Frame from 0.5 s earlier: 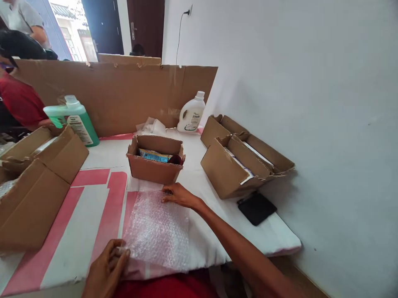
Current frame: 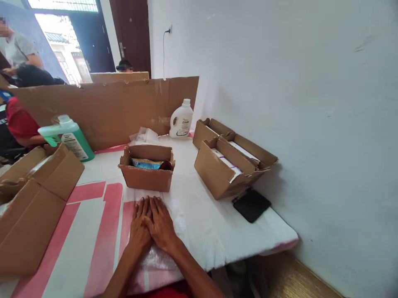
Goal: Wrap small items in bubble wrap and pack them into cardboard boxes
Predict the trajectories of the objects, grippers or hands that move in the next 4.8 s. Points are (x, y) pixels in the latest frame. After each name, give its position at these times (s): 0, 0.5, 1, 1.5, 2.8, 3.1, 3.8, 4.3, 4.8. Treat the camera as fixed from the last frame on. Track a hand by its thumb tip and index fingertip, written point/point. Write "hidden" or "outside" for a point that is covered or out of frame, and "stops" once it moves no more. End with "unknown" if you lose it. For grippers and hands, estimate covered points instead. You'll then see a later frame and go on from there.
squarish bubble wrap sheet: (155, 232) (157, 235) (157, 243) (160, 246) (161, 233) (160, 233) (160, 231) (159, 228) (171, 232)
left hand: (153, 214)/(155, 199) (134, 228)/(128, 209) (142, 285)/(147, 251) (143, 289)/(147, 249) (137, 246)/(136, 245) (140, 241)/(137, 240) (161, 259)/(165, 238) (157, 254)/(159, 232) (167, 268)/(176, 241)
right hand: (143, 216)/(147, 198) (175, 220)/(181, 200) (187, 279)/(174, 242) (188, 281)/(177, 245) (189, 235)/(189, 244) (187, 234)/(187, 240) (156, 261)/(158, 231) (167, 251)/(166, 251) (184, 245)/(176, 237)

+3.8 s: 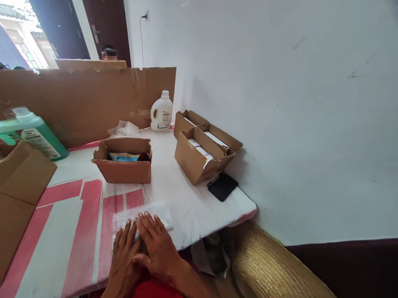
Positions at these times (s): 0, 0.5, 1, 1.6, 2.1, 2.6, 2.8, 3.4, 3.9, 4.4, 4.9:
squarish bubble wrap sheet: (142, 222) (142, 219) (153, 221) (155, 217) (155, 214) (151, 218) (151, 218) (151, 216) (153, 210) (150, 216) (137, 134)
left hand: (144, 248)/(146, 227) (140, 244)/(141, 223) (150, 254)/(157, 228) (150, 249)/(151, 226) (147, 225)/(143, 220) (148, 226)/(140, 233) (143, 224)/(137, 227) (140, 226)/(144, 214) (153, 223)/(153, 204) (143, 223)/(149, 206) (121, 172)/(118, 155)
right hand: (137, 249)/(139, 221) (149, 238)/(148, 239) (165, 231)/(157, 225) (164, 231)/(158, 231) (168, 223)/(167, 231) (169, 223)/(165, 231) (166, 222)/(164, 229) (162, 221)/(156, 217) (159, 205)/(158, 196) (152, 224)/(148, 205) (156, 148)/(152, 144)

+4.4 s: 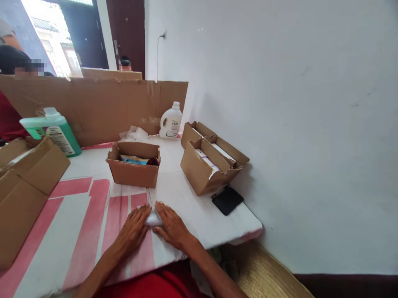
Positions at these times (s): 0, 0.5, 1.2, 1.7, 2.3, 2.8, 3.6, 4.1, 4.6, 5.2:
cardboard box with snack packets: (134, 166) (134, 166) (134, 166) (142, 162) (147, 168) (69, 170) (62, 164) stops
squarish bubble wrap sheet: (153, 218) (164, 151) (132, 163) (57, 157) stops
long bubble wrap sheet: (136, 135) (136, 135) (136, 135) (136, 135) (136, 135) (136, 135) (136, 135) (133, 140) (137, 128) (104, 196)
left hand: (145, 224)/(152, 209) (130, 172)/(130, 155) (120, 173)/(110, 157) (116, 167)/(125, 167) unknown
right hand: (153, 227)/(151, 207) (166, 152)/(163, 149) (132, 165)/(138, 158) (162, 177)/(164, 167) (159, 171)/(161, 165) (96, 142)/(87, 146) (109, 142)/(111, 136) (140, 137)/(141, 138) (154, 128)/(149, 134) (198, 163)/(200, 155)

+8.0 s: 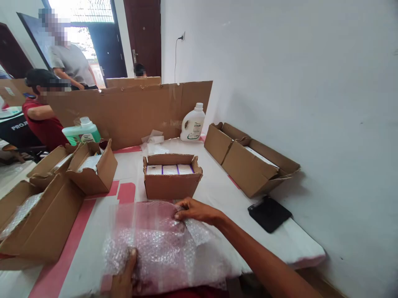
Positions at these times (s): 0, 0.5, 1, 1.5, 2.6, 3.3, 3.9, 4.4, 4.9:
long bubble wrap sheet: (163, 247) (166, 248) (162, 247) (164, 253) (165, 251) (163, 244) (163, 242) (158, 241) (187, 237)
left hand: (137, 262)/(135, 254) (137, 260)/(134, 248) (151, 245)/(139, 221) (130, 259)/(117, 232) (116, 273)/(120, 263) (124, 254)/(116, 254) (122, 262)/(127, 253) (118, 272)/(127, 259) (166, 278)/(170, 272)
right hand: (173, 219)/(174, 222) (152, 236)/(153, 219) (172, 226)/(178, 205) (196, 239)/(202, 214) (222, 255)/(214, 251) (216, 243)/(217, 250) (214, 238)/(214, 240) (209, 249)/(205, 251) (230, 226)/(219, 217)

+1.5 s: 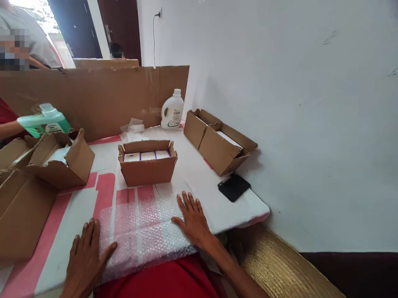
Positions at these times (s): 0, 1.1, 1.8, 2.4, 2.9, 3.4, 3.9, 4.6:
long bubble wrap sheet: (144, 233) (144, 231) (142, 226) (142, 224) (138, 224) (164, 216) (163, 218) (166, 219)
left hand: (111, 245)/(96, 223) (96, 259)/(100, 249) (103, 241)/(97, 243) (101, 248)/(107, 239) (98, 258)/(107, 244) (144, 253)/(148, 248) (139, 256)/(147, 250) (137, 257)/(147, 253)
right hand: (173, 216)/(178, 195) (193, 225)/(187, 224) (189, 217)/(190, 223) (187, 213)/(188, 215) (183, 223)/(180, 225) (201, 201)/(192, 194) (175, 211)/(181, 191) (169, 242)/(170, 215)

